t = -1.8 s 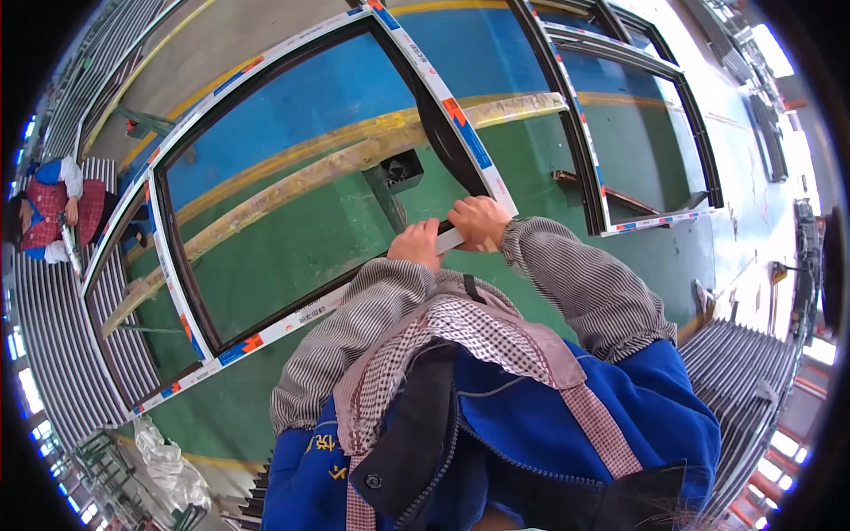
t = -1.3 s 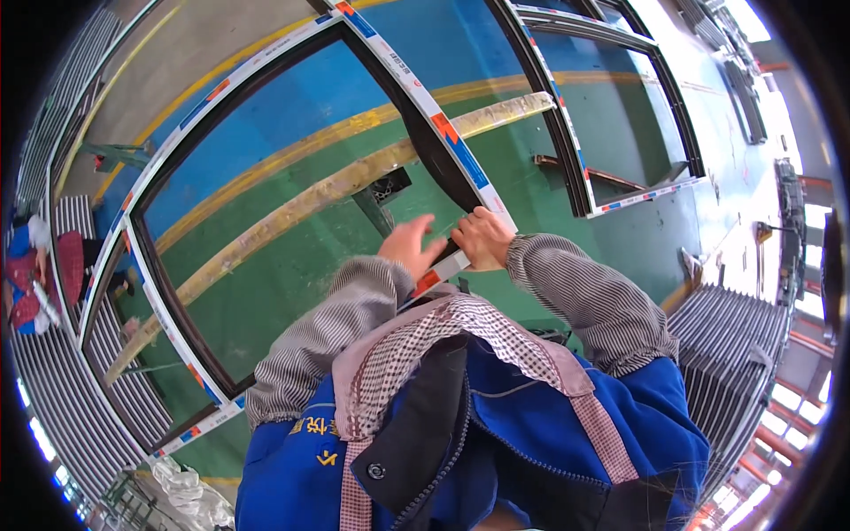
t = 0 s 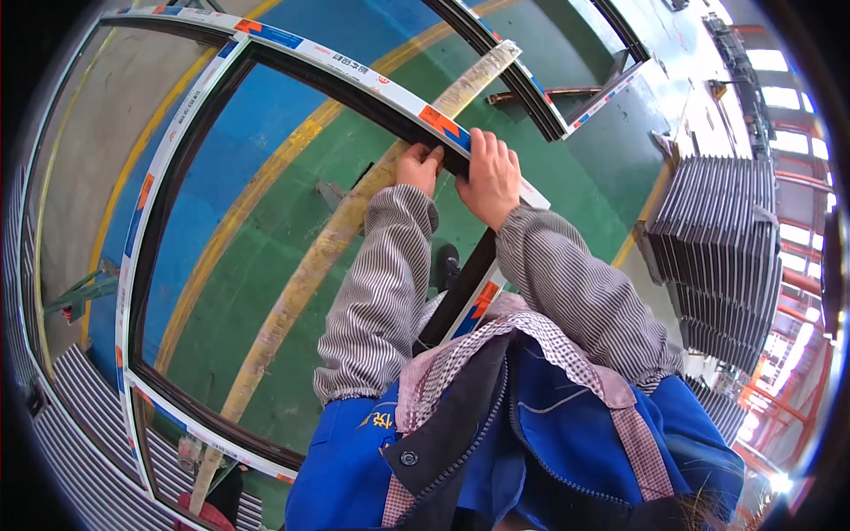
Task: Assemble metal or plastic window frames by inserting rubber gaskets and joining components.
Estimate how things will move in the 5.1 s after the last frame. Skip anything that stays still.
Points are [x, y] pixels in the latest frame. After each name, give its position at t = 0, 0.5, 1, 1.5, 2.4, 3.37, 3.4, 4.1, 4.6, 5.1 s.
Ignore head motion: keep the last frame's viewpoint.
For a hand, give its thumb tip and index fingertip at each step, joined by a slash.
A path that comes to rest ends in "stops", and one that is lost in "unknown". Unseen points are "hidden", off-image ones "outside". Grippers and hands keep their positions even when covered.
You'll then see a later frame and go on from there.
black rubber gasket: [433, 146] [428, 144] [407, 126] [381, 111] [418, 136] [472, 180] [477, 183] [468, 179] [448, 160] [447, 161]
left hand: [439, 146]/[438, 154] [421, 136]/[445, 102] [402, 119]/[427, 87] [370, 102]/[387, 65] [402, 130]/[421, 85] [477, 179]/[501, 152] [479, 179]/[502, 152] [471, 171]/[494, 150] [502, 199]/[527, 176] [507, 203]/[525, 183]
right hand: [458, 169]/[474, 133] [448, 157]/[461, 129] [425, 143]/[442, 115] [399, 122]/[411, 94] [469, 178]/[485, 138] [499, 198]/[510, 172] [501, 197]/[512, 172] [509, 196]/[525, 176] [566, 258]/[579, 243] [566, 259]/[575, 245]

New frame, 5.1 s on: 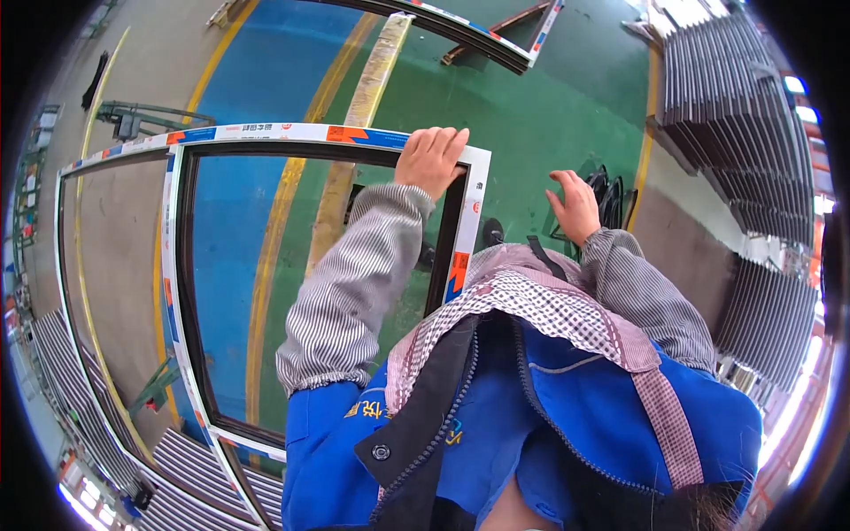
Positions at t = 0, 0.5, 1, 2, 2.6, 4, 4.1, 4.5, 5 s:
black rubber gasket: [385, 157] [299, 156] [299, 156] [299, 156] [299, 156] [299, 156] [299, 156] [199, 334] [177, 323]
left hand: [457, 167]/[463, 141] [480, 197]/[456, 181] [456, 189]/[434, 184] [472, 174]/[438, 188] [410, 144]/[393, 175] [232, 270]/[252, 280] [247, 282]/[269, 288] [222, 303]/[235, 302] [205, 311]/[212, 310]
right hand: [551, 193]/[555, 176] [536, 152]/[535, 138] [548, 71]/[545, 64] outside outside [80, 297]/[84, 298] [94, 327]/[98, 329] [190, 380]/[197, 382] [205, 335]/[211, 339]

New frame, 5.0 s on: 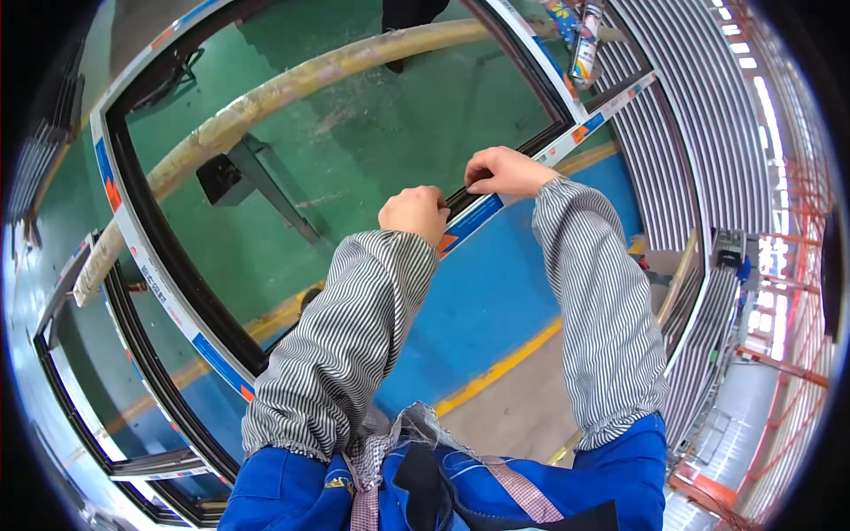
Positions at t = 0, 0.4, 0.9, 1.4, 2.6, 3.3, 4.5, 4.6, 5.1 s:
black rubber gasket: [456, 203] [444, 198] [441, 203] [408, 234] [379, 262] [381, 259] [361, 278] [361, 278] [332, 309]
left hand: [442, 210]/[436, 207] [446, 211]/[443, 210] [468, 245]/[451, 207] [429, 268]/[408, 231] [395, 298]/[377, 271] [398, 284]/[405, 256] [341, 344]/[318, 303] [342, 343]/[318, 304] [335, 339]/[319, 306]
right hand: [473, 190]/[473, 184] [481, 193]/[482, 189] [454, 185]/[458, 189] [423, 207]/[427, 208] [397, 230]/[402, 230] [405, 223]/[405, 225] [424, 211]/[426, 212] [422, 211]/[425, 211] [326, 298]/[336, 287]

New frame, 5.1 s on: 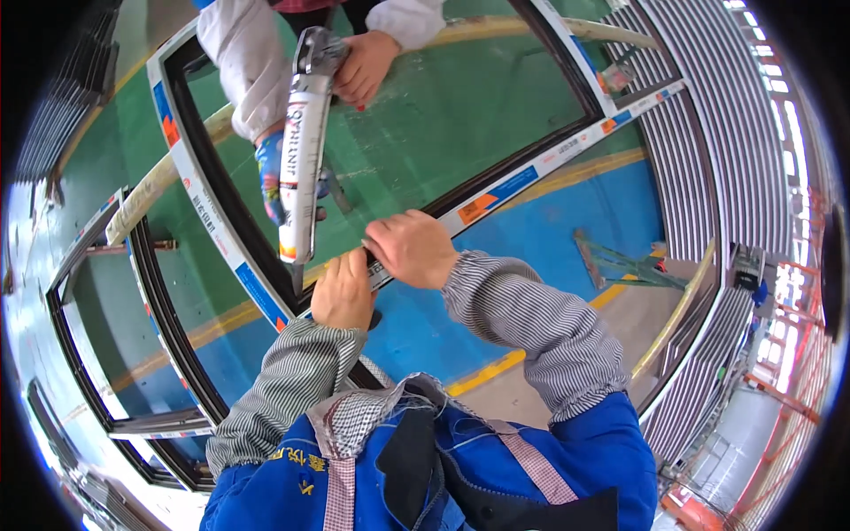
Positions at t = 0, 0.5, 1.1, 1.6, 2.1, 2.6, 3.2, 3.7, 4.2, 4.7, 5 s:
black rubber gasket: [372, 258] [363, 261] [362, 252] [350, 259] [350, 273] [345, 266] [339, 261] [352, 240] [369, 235] [466, 198] [517, 181]
left hand: [369, 288]/[360, 253] [372, 278]/[354, 253] [369, 281]/[350, 252] [341, 264]/[339, 261] [359, 289]/[339, 270] [362, 291]/[331, 263] [361, 293]/[333, 266] [370, 275]/[344, 246] [372, 266]/[361, 219] [471, 173]/[478, 166] [525, 169]/[527, 165]
right hand: [369, 244]/[379, 235] [360, 251]/[366, 242] [363, 246]/[366, 238] [358, 257]/[355, 252] [341, 262]/[343, 249] [337, 262]/[342, 252] [339, 256]/[347, 246] [350, 234]/[366, 225] [366, 223]/[382, 223] [484, 204]/[519, 212] [523, 176]/[554, 194]

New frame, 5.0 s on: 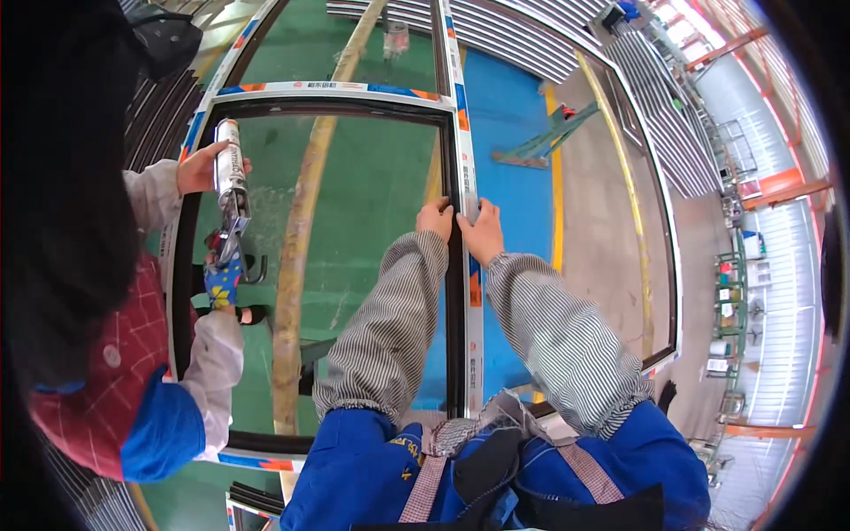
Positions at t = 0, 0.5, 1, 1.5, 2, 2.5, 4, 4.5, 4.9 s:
black rubber gasket: [453, 216] [457, 197] [451, 186] [441, 186] [426, 186] [421, 207] [418, 168] [432, 169] [417, 115]
left hand: [450, 207]/[445, 199] [453, 199]/[455, 192] [481, 205]/[452, 193] [463, 205]/[441, 195] [453, 192]/[425, 182] [448, 213]/[422, 205] [451, 179]/[423, 159] [461, 172]/[430, 154] [413, 140]/[413, 107]
right hand: [458, 217]/[483, 200] [459, 176]/[479, 176] [458, 160]/[460, 146] [422, 175]/[428, 177] [410, 171]/[419, 177] [411, 193]/[415, 197] [412, 150]/[420, 153] [426, 148]/[442, 114] [437, 132]/[455, 97]

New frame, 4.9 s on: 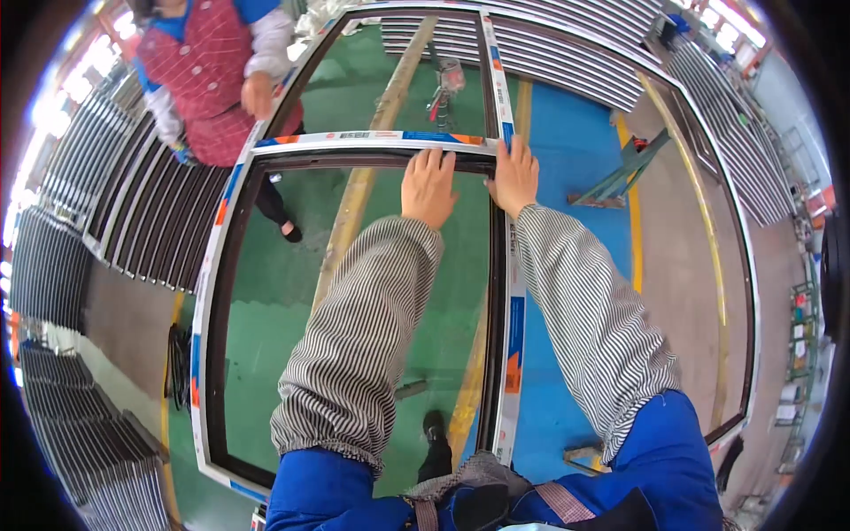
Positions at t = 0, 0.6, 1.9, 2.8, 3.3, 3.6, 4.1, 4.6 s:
black rubber gasket: [462, 163] [472, 164] [450, 161] [413, 157] [413, 156] [389, 156] [410, 157] [399, 159]
left hand: [456, 193]/[452, 155] [468, 158]/[468, 138] [446, 152]/[446, 126] [402, 152]/[399, 127] [407, 151]/[399, 128] [359, 150]/[353, 123] [389, 149]/[380, 124] [387, 151]/[374, 127]
right hand: [488, 181]/[504, 139] [491, 156]/[489, 141] [460, 155]/[468, 137] [427, 154]/[435, 131] [424, 152]/[436, 131] [423, 153]/[436, 131] [429, 155]/[441, 128] [509, 215]/[533, 192]

